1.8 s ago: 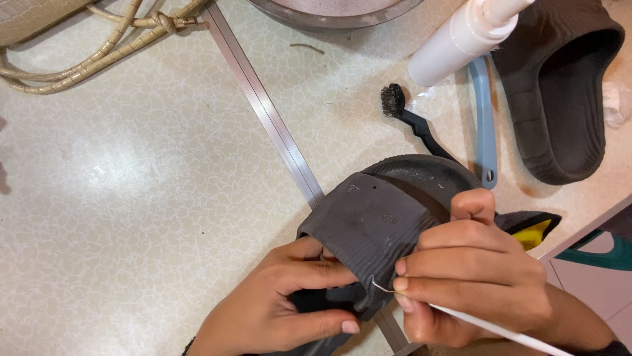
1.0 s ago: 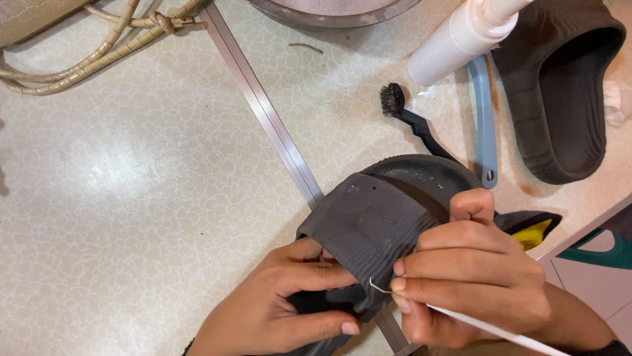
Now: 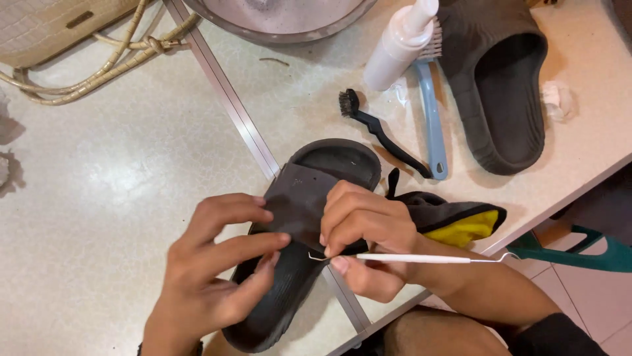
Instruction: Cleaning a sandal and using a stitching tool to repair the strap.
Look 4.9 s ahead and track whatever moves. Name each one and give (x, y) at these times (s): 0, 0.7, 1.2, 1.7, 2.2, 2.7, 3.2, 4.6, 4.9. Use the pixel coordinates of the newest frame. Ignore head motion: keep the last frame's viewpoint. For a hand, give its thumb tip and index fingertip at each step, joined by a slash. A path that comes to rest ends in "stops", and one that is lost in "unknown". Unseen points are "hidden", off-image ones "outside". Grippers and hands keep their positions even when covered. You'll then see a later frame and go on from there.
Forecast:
dark gray slide sandal: (296, 232) (292, 226) (274, 216) (280, 208) (274, 205) stops
white-handled metal hook tool: (413, 258) (389, 152) (400, 206) (385, 216) (358, 218) (363, 222) (361, 227) (399, 230) (422, 252)
small black wire brush: (380, 133) (372, 125) (387, 148) (386, 212) (363, 214) (360, 216) (356, 217) (395, 220) (417, 233)
left hand: (274, 248)/(285, 242) (331, 268)/(312, 248) (302, 237)/(297, 235) (303, 222)/(309, 231) (302, 215)/(303, 244) (303, 215)/(299, 246) (303, 217)/(299, 248) (300, 213)/(299, 245) (303, 224)/(302, 223)
right hand: (334, 254)/(329, 254) (369, 136)/(381, 100) (359, 161)/(359, 138) (349, 186)/(372, 195) (325, 190)/(354, 197) (326, 190)/(352, 201) (323, 191)/(349, 203) (360, 200)/(375, 206) (380, 230)/(381, 218)

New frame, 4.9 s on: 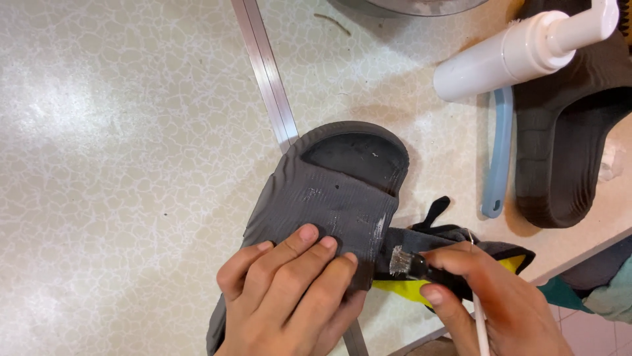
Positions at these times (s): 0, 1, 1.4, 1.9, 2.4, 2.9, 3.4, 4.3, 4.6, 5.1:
white-handled metal hook tool: (481, 324) (450, 346) (452, 344) (464, 345) (481, 346) (447, 345) (456, 343) (458, 347) (444, 339) (456, 341)
small black wire brush: (449, 279) (408, 299) (413, 294) (423, 299) (436, 301) (407, 295) (410, 297) (414, 297) (405, 286) (415, 293)
left hand: (355, 270)/(354, 268) (343, 260)/(347, 277) (341, 256)/(350, 272) (341, 255)/(349, 276) (338, 255)/(350, 271) (341, 259)/(347, 277) (345, 257)/(347, 270) (342, 253)/(347, 278) (344, 251)/(343, 283) (340, 251)/(346, 274)
right hand: (428, 280)/(425, 261) (398, 300)/(389, 279) (399, 298)/(396, 273) (412, 302)/(410, 281) (422, 303)/(420, 282) (396, 299)/(392, 275) (400, 299)/(393, 267) (403, 298)/(401, 278) (398, 283)/(392, 263) (405, 299)/(404, 280)

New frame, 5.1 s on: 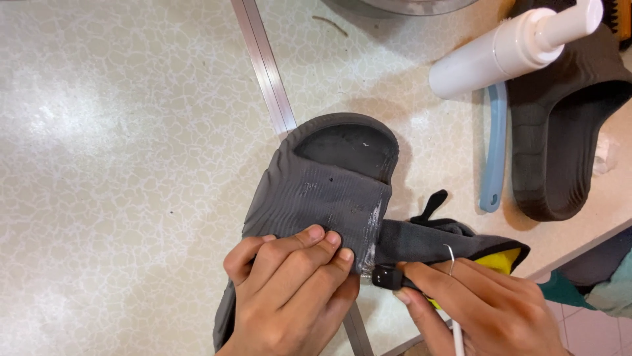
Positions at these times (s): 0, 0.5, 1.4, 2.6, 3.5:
white-handled metal hook tool: (457, 329) (471, 332) (466, 336) (455, 336) (463, 336)
right hand: (407, 290)/(405, 271) (412, 284)/(414, 275) (417, 291)/(413, 269) (405, 294)/(402, 271) (419, 299)/(416, 270)

